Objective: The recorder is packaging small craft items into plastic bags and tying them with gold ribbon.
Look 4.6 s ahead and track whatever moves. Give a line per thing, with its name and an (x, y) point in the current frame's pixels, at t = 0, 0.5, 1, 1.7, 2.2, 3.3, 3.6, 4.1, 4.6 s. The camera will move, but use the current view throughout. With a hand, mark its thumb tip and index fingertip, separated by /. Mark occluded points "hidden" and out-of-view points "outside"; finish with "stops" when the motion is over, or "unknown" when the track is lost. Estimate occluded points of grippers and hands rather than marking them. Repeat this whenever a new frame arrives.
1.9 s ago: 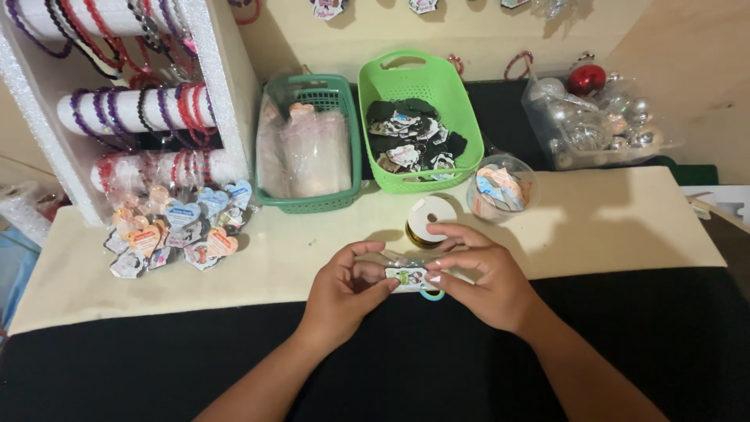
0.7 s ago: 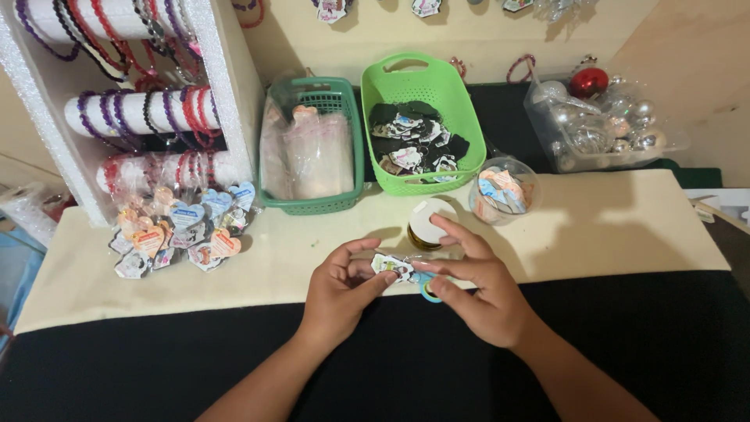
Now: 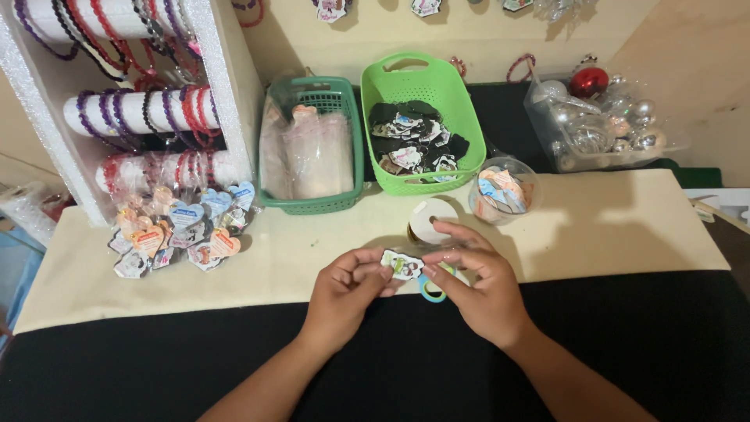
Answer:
clear plastic bag with cartoon charm: (403, 265) (404, 263) (404, 262) (398, 265) (400, 262) (404, 280) (404, 279) (406, 287) (406, 293)
left hand: (385, 271)/(390, 255) (383, 269)/(392, 263) (387, 276)/(398, 271) (386, 274)/(396, 269) (390, 274)/(395, 276) (395, 281)/(400, 278) (393, 280)/(399, 275) (404, 296)/(407, 287) (395, 284)/(397, 269)
right hand: (430, 274)/(424, 261) (421, 283)/(425, 259) (425, 276)/(426, 253) (423, 279)/(418, 258) (451, 255)/(467, 223) (436, 271)/(419, 253) (433, 275)/(417, 253) (417, 280)/(409, 271) (418, 277)/(412, 273)

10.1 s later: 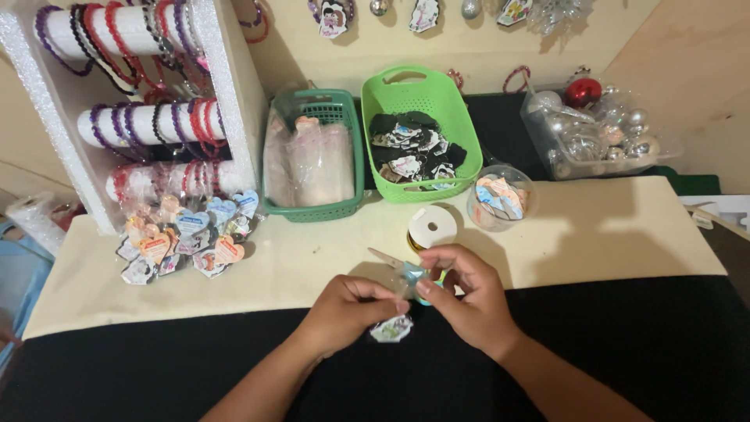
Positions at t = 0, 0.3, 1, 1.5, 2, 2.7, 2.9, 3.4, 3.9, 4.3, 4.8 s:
clear plastic bag with cartoon charm: (393, 324) (393, 327) (387, 318) (379, 300) (381, 299) (383, 299) (383, 291) (384, 284) (370, 283) (352, 265) (333, 261)
white spool of gold ribbon: (431, 231) (431, 231) (431, 231) (431, 226) (440, 225) (435, 225) (432, 227) (415, 237) stops
blue-handled scissors: (412, 273) (412, 273) (412, 273) (412, 273) (412, 273) (412, 273) (412, 273) (412, 273) (412, 273) (414, 296) (402, 336)
left hand: (399, 305)/(400, 306) (401, 313)/(404, 313) (392, 300)/(402, 300) (377, 277)/(388, 279) (379, 278)/(390, 280) (383, 279)/(394, 278) (380, 273)/(390, 268) (379, 268)/(383, 258) (366, 264)/(370, 261) (345, 248)/(351, 243) (327, 244)/(335, 240)
right hand: (422, 286)/(422, 262) (429, 274)/(421, 277) (461, 239)/(461, 241) (429, 247)/(433, 227) (440, 247)/(447, 223) (436, 249)/(439, 222) (430, 250)/(434, 225) (417, 260)/(416, 235) (432, 270)/(450, 257) (449, 299)/(442, 279) (428, 347)/(434, 331)

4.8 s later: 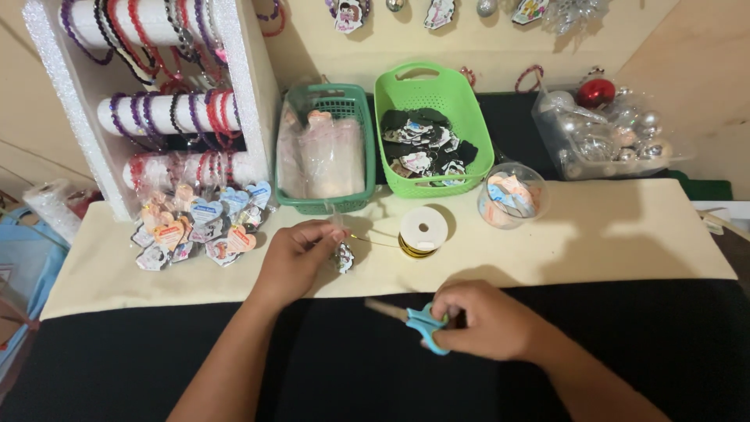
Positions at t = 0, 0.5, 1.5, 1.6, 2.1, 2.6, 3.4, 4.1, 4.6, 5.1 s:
clear plastic bag with cartoon charm: (343, 254) (347, 262) (355, 271) (354, 270) (348, 260) (353, 265) (380, 292) (408, 322) (399, 294) (402, 310)
white spool of gold ribbon: (422, 232) (422, 232) (422, 232) (422, 232) (422, 232) (448, 225) stops
blue-handled scissors: (418, 321) (407, 303) (403, 304) (404, 304) (409, 295) (442, 276) (433, 269) (429, 258) stops
short piece of gold ribbon: hidden hidden (371, 254) (371, 253) (361, 241) (368, 246) (387, 275) (413, 290) (408, 276) (406, 290)
left hand: (338, 237)/(345, 234) (343, 242)/(350, 241) (353, 251)/(358, 252) (353, 252)/(358, 252) (344, 243)/(349, 240) (350, 247)/(357, 245) (376, 273)/(379, 268) (397, 308)/(403, 299) (396, 286)/(399, 274) (397, 296)/(402, 290)
right hand: (434, 342)/(441, 327) (407, 318)/(413, 342) (398, 315)/(408, 346) (399, 315)/(408, 346) (407, 303)/(415, 333) (433, 283)/(446, 311) (443, 285)/(447, 282) (426, 291)/(419, 299) (421, 283)/(417, 277) (415, 294)/(409, 292)

